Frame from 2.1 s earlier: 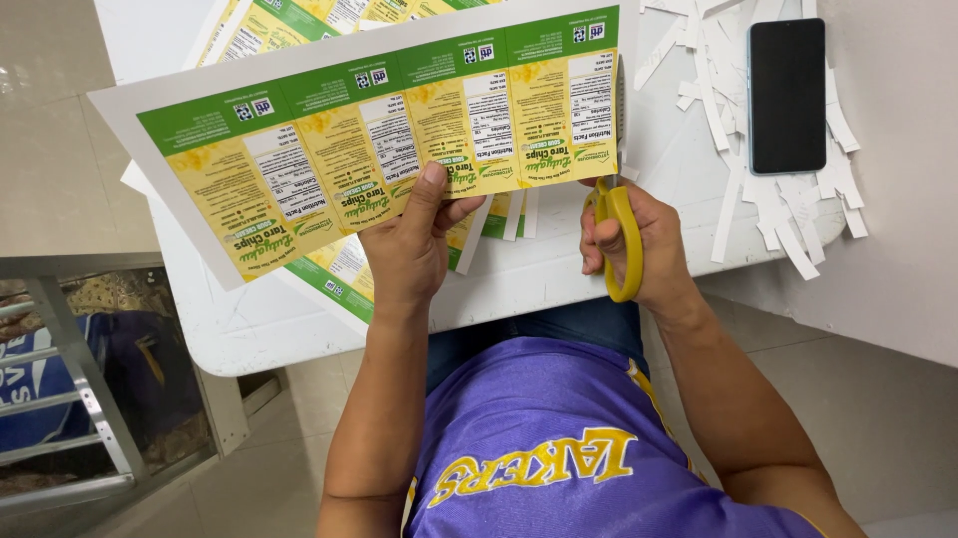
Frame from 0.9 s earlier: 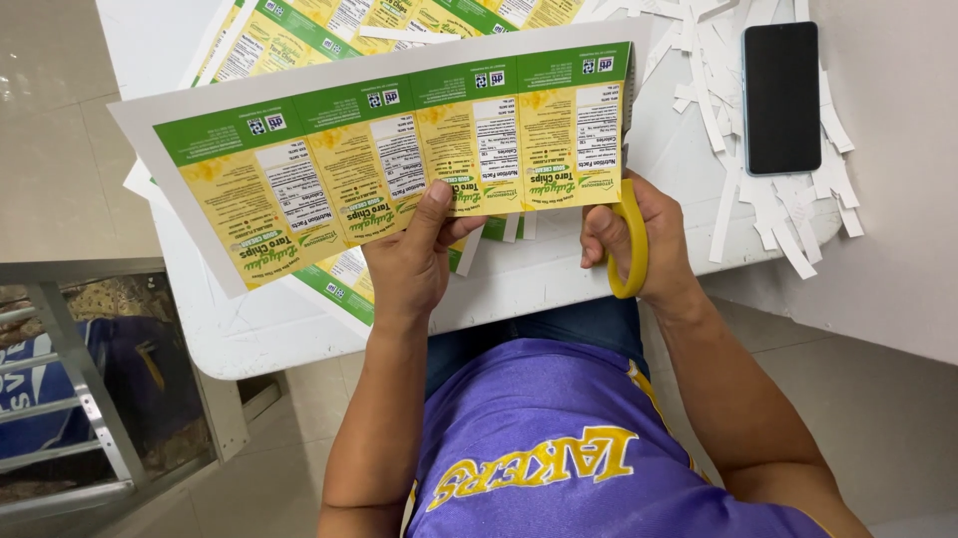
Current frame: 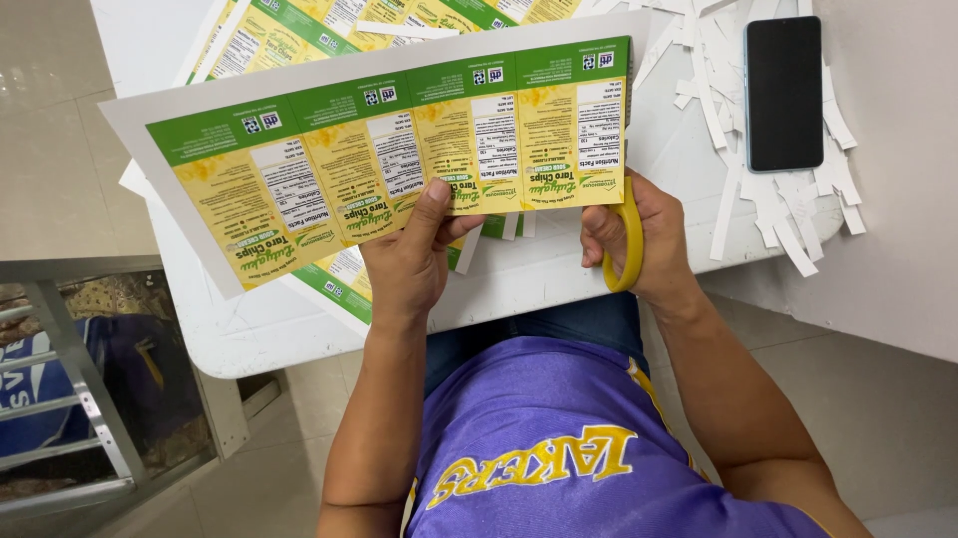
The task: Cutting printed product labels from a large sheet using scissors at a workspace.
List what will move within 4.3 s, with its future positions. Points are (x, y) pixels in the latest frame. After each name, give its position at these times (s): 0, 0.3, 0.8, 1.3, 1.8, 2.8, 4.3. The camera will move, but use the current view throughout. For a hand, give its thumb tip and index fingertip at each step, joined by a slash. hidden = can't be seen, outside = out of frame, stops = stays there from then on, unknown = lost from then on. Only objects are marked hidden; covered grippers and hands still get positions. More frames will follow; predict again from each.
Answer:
yellow and green label strip: (392, 149) (389, 156) (390, 170) (418, 148) (427, 154) (436, 129) (491, 114)
yellow-handled scissors: (629, 190) (625, 180) (626, 161) (661, 172) (701, 181) (682, 197) (597, 270)
left hand: (437, 179)/(429, 158) (435, 186)/(425, 161) (435, 196)/(425, 171) (462, 187)/(455, 164) (466, 197)/(458, 181) (440, 175)/(450, 174) (430, 61)/(414, 110)
right hand: (581, 206)/(582, 210) (577, 207)/(577, 196) (574, 211)/(580, 173) (621, 189)/(615, 187) (645, 219)/(655, 178) (606, 224)/(625, 195) (605, 316)/(560, 253)

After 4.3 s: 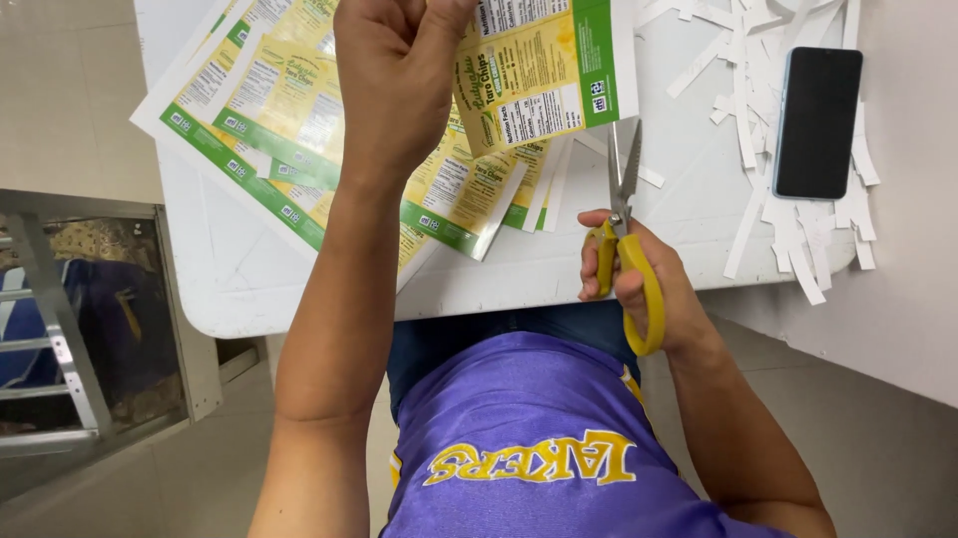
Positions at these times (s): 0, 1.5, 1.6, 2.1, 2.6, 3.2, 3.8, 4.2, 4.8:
yellow and green label strip: (531, 52) (562, 82) (562, 81) (563, 82) (563, 83) (561, 79) (565, 81) (569, 84) (572, 86)
yellow-handled scissors: (623, 239) (635, 215) stops
left hand: outside/(446, 42) (488, 2)/(438, 66) (489, 4)/(440, 62) (491, 6)/(442, 64) (491, 6)/(447, 63) (557, 88)/(498, 1) (557, 114)/outside (558, 117)/(496, 3) (561, 116)/(508, 9)
right hand: (633, 285)/(580, 221) (648, 262)/(590, 199) stops

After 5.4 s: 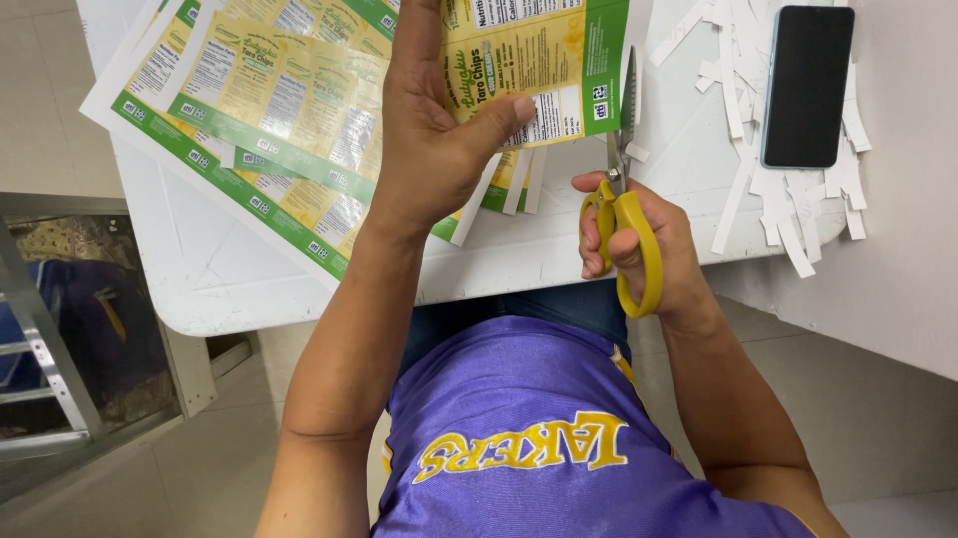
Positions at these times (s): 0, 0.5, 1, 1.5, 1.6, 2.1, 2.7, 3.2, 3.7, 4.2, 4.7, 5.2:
yellow and green label strip: (539, 52) (540, 52) (540, 48) (534, 47) (531, 47) (542, 64) (547, 75) (550, 73) (549, 72) (550, 67) outside outside
yellow-handled scissors: (620, 196) (620, 195) (621, 195) (623, 205) (621, 205) (629, 213) (628, 217) (629, 216) (629, 216) (636, 200) (616, 115) outside
left hand: (533, 89)/outside (534, 92)/outside (536, 94)/outside outside outside (495, 18)/outside (505, 21)/(502, 6) (506, 21)/(501, 2) (505, 19)/(505, 1) (512, 47)/outside outside outside
right hand: (624, 244)/(576, 187) (614, 243)/(576, 189) (611, 248)/(580, 189) (601, 254)/(586, 193) (594, 249)/(586, 195) (627, 260)/(586, 200) (621, 266)/(589, 207) (620, 265)/(590, 208) (611, 266)/(590, 207) (626, 240)/(588, 212) (599, 151)/(574, 141) outside/(542, 15)

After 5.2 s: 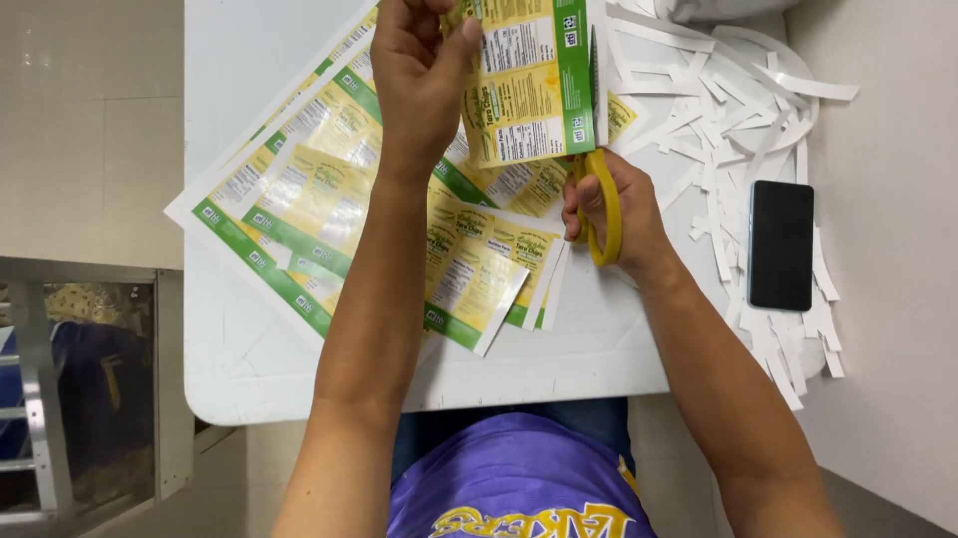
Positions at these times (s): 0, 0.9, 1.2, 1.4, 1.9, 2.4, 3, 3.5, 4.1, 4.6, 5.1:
yellow and green label strip: (527, 63) (532, 62) (534, 61) (535, 64) (535, 64) (539, 60) (566, 67) (566, 69) (567, 66) (516, 82) (533, 100)
yellow-handled scissors: (594, 155) (608, 160) (609, 163) (610, 167) (609, 167) (612, 167) (632, 162) (632, 163) (633, 161) (602, 183) (616, 176)
left hand: (475, 21)/(455, 19) (513, 59)/(485, 4) (513, 55)/(485, 1) (514, 58)/(485, 3) (513, 60)/(484, 4) (516, 58)/outside (544, 84)/(529, 10) (542, 81)/(528, 10) (549, 91)/(529, 9) (475, 19)/outside (513, 54)/(500, 15)
right hand: (579, 174)/(568, 178) (592, 190)/(571, 181) (592, 191)/(571, 179) (589, 194)/(572, 177) (586, 195)/(570, 177) (586, 194)/(577, 182) (604, 193)/(590, 173) (592, 190)/(590, 175) (591, 193)/(590, 172) (560, 220)/(564, 197) (576, 195)/(570, 183)

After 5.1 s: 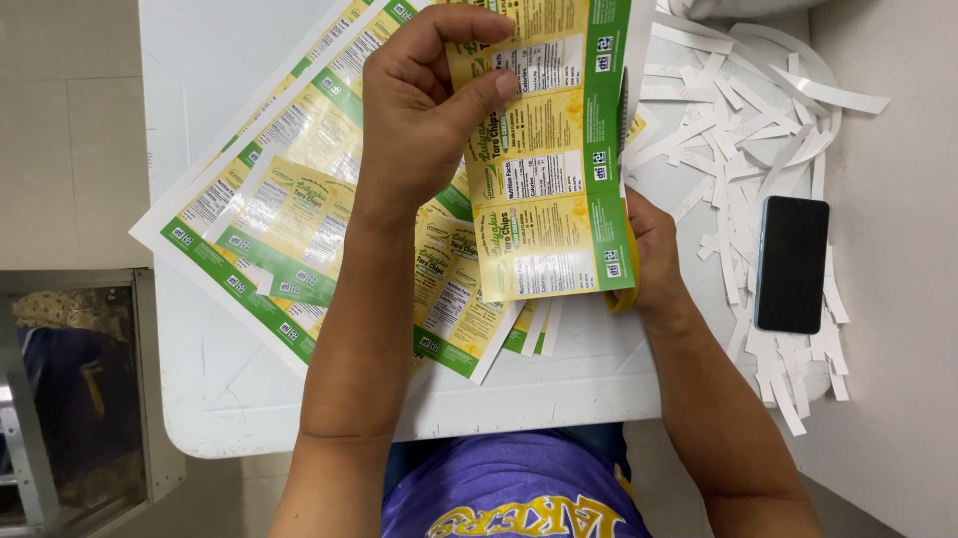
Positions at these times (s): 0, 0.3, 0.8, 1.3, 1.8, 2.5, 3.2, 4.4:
yellow and green label strip: (542, 134) (549, 140) (551, 142) (551, 144) (551, 143) (573, 155) (577, 156) (590, 167)
yellow-handled scissors: (627, 202) (631, 195) (632, 194) (631, 196) (632, 198) (646, 196) (649, 198) (660, 198)
left hand: (520, 81)/(505, 38) (525, 84)/(510, 44) (524, 80)/(512, 40) (525, 80)/(511, 41) (525, 82)/(513, 41) (550, 101)/(546, 61) (555, 103)/(551, 62) (571, 118)/(570, 77)
right hand: (583, 222)/(577, 207) (594, 220)/(579, 202) (583, 228)/(582, 198) (583, 227)/(581, 206) (581, 230)/(579, 207) (603, 216)/(602, 210) (601, 220)/(599, 208) (619, 204)/(612, 196)

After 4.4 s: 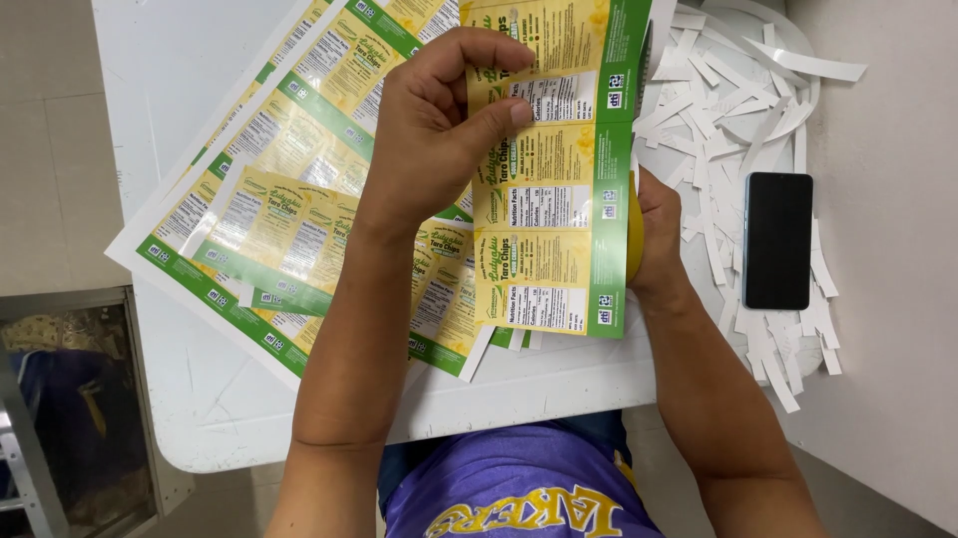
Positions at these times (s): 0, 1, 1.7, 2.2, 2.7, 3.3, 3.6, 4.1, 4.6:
yellow and green label strip: (554, 157) (546, 163) (531, 175) (535, 186) (529, 179) stops
yellow-handled scissors: (635, 182) (629, 193) (621, 186) (619, 187) stops
left hand: (531, 108)/(526, 65) (527, 124)/(509, 57) (510, 92)/(504, 59) (515, 106)/(510, 57) (510, 85)/(504, 47) stops
right hand: (595, 191)/(587, 184) (579, 205)/(573, 188) (574, 208)/(574, 211) (574, 222)/(568, 193) (565, 220)/(561, 191) (560, 219)/(564, 200) stops

